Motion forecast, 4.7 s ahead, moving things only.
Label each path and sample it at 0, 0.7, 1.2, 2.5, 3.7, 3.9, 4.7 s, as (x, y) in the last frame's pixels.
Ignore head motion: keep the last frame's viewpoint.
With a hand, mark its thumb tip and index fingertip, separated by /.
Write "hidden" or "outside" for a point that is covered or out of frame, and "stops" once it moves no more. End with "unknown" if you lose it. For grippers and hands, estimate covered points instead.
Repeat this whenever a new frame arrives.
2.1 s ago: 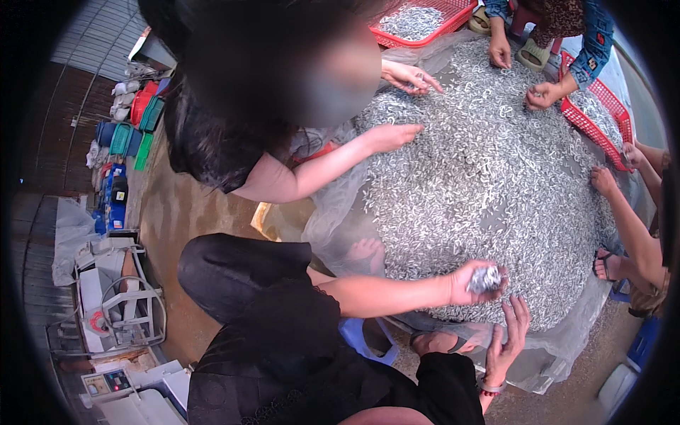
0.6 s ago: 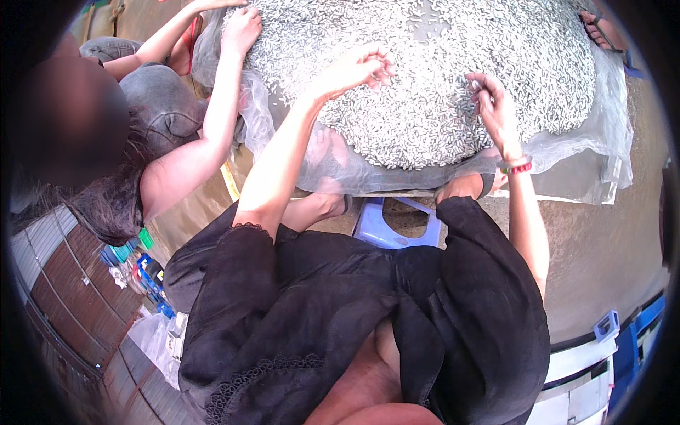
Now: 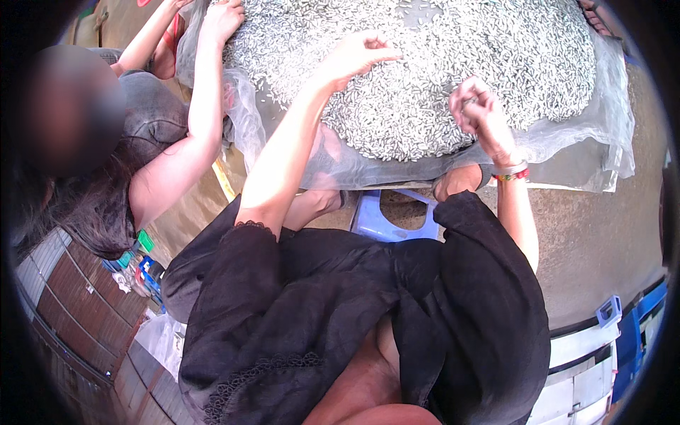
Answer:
bunch of small metal hooks: (471, 102) (469, 121) hidden (511, 126) hidden hidden (487, 100)
left hand: (397, 57)/(391, 56) (382, 40)/(373, 40) (480, 113)/(477, 97) (400, 34)/(389, 20) (418, 64)/(410, 55) (411, 76)/(406, 69) (445, 41)/(441, 40)
right hand: (464, 106)/(463, 99) (473, 109)/(472, 108) (492, 83)/(462, 78) (520, 106)/(509, 99) (448, 53)/(452, 47) (467, 65)/(468, 70) (497, 82)/(477, 76)

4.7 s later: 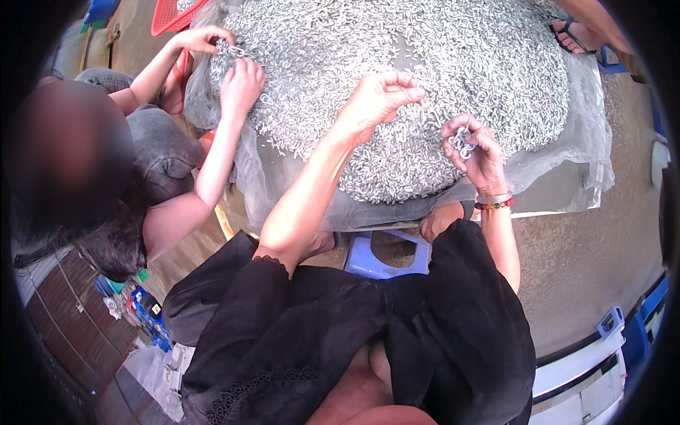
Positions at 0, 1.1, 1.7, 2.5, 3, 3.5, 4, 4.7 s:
bunch of small metal hooks: (461, 143) (463, 130) (475, 136) (472, 135) (468, 138) (462, 143) (491, 143) (476, 142)
left hand: (423, 94)/(420, 92) (412, 94)/(424, 88) (448, 122)/(446, 111) (430, 138)/(422, 134) (409, 120)/(403, 116) (435, 113)/(428, 109) (456, 131)/(447, 144) (444, 124)/(437, 138)
right hand: (470, 125)/(451, 122) (469, 113)/(454, 105) (482, 113)/(468, 115) (477, 115)/(465, 111) (468, 121)/(459, 116) (462, 128)/(456, 117) (479, 131)/(477, 127) (463, 137)/(461, 132)

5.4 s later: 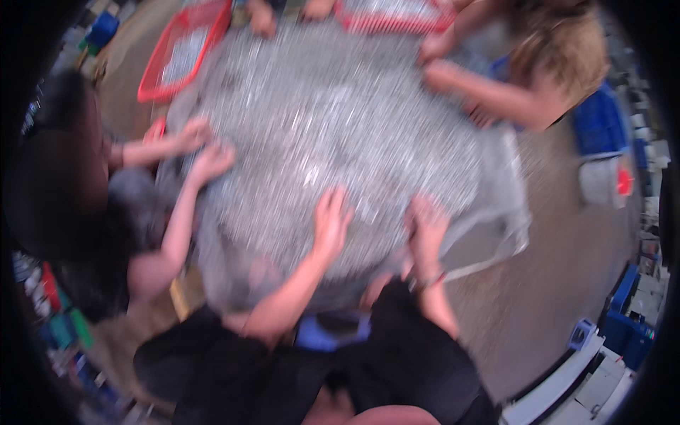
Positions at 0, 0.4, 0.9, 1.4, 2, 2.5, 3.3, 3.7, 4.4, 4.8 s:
bunch of small metal hooks: (409, 217) (415, 214) (419, 229) (385, 233) (393, 227) (400, 234) (406, 232) (397, 238) (378, 240) (397, 235)
left hand: (339, 189)/(344, 192) (338, 184)/(345, 189) (365, 209)/(360, 202) (373, 221)/(367, 218) (376, 218)/(374, 222) (365, 215)/(365, 220) (378, 219)/(382, 229) (371, 218)/(370, 224) (368, 207)/(364, 199) (364, 208)/(358, 197)
right hand: (412, 202)/(413, 196) (409, 202)/(408, 198) (429, 210)/(417, 219) (393, 213)/(375, 215) (396, 216)/(392, 210) (390, 226)/(386, 225) (398, 222)/(395, 220) (381, 235)/(382, 234) (371, 240)/(373, 235) (387, 225)/(387, 227)

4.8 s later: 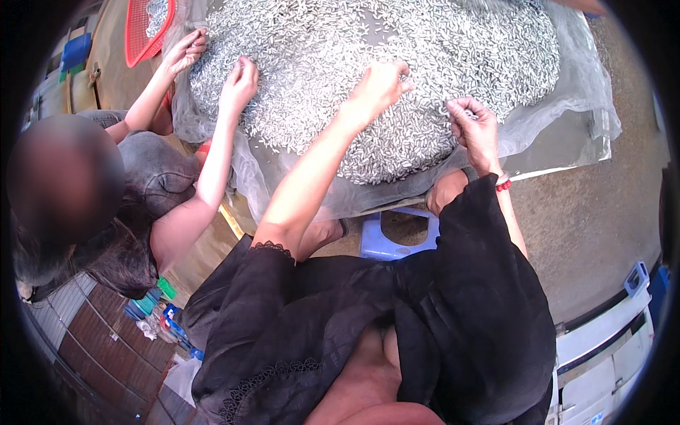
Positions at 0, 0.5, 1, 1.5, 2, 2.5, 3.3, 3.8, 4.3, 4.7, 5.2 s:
bunch of small metal hooks: (463, 119) (488, 119) (453, 122) (481, 120) (471, 126) (462, 132) (467, 132) (465, 128) (451, 140) (478, 121) (477, 129)
left hand: (415, 86)/(405, 74) (405, 58)/(406, 49) (451, 89)/(447, 86) (390, 117)/(394, 109) (375, 86)/(369, 80) (380, 80)/(381, 66) (335, 59)/(334, 53) (369, 66)/(365, 65) (444, 140)/(448, 123) (374, 64)/(370, 44) (384, 74)/(390, 57)
right hand: (449, 106)/(449, 108) (507, 100)/(496, 115) (473, 103)/(440, 88) (488, 99)/(470, 90) (473, 110)/(457, 100) (468, 106)/(450, 92) (468, 104)/(451, 100) (473, 99)/(453, 105) (457, 97)/(433, 100) (485, 97)/(471, 97) (484, 99)/(468, 99)

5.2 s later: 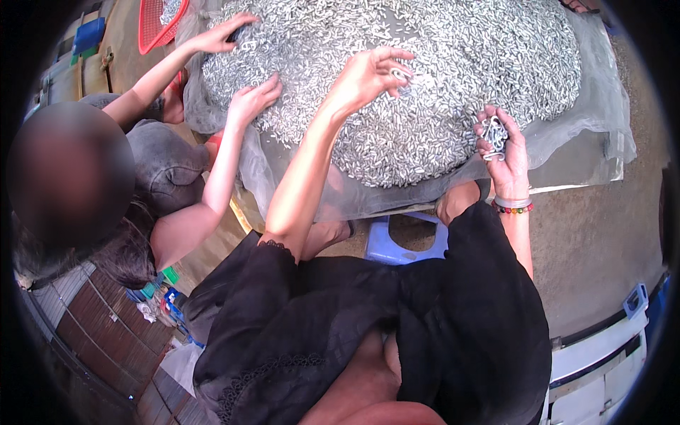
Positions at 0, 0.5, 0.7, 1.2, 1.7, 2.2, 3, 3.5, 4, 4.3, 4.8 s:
bunch of small metal hooks: (494, 137) (467, 136) (480, 132) (481, 136) (480, 132) (475, 132) (476, 135) (471, 140) (468, 134) (485, 124) (480, 132)
left hand: (402, 74)/(409, 56) (446, 104)/(446, 97) (439, 104)/(441, 97) (435, 113)/(440, 105) (428, 89)/(430, 76) (452, 114)/(455, 105) (441, 123)/(443, 118) (443, 119)/(450, 105) (431, 105)/(439, 87) (432, 112)/(431, 102) (435, 102)/(432, 94)
right hand: (503, 107)/(486, 105) (470, 112)/(457, 111) (482, 110)/(473, 107) (474, 112)/(468, 110) (480, 117)/(472, 108) (467, 113)/(462, 109) (467, 118)/(461, 117) (464, 121)/(457, 124) (450, 122)/(447, 123) (470, 105)/(469, 103) (464, 116)/(455, 107)

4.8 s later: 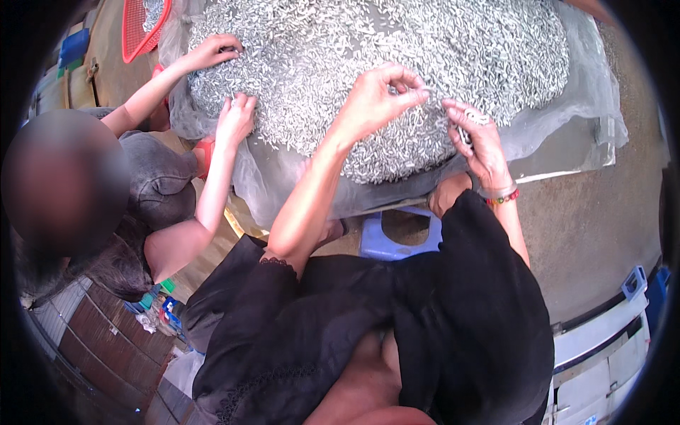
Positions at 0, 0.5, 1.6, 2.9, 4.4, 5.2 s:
bunch of small metal hooks: (469, 127) (471, 122) (474, 124) (471, 121) (477, 116) (485, 118)
left hand: (423, 100)/(419, 92) (421, 82)/(419, 73) (444, 110)/(444, 101) (440, 121)/(439, 110) (435, 109)/(433, 101) (442, 115)/(444, 120)
right hand: (452, 113)/(443, 104) (465, 102)/(460, 102) (464, 104)/(462, 101) (449, 116)/(452, 111) (448, 107)/(448, 100) (470, 107)/(470, 103)

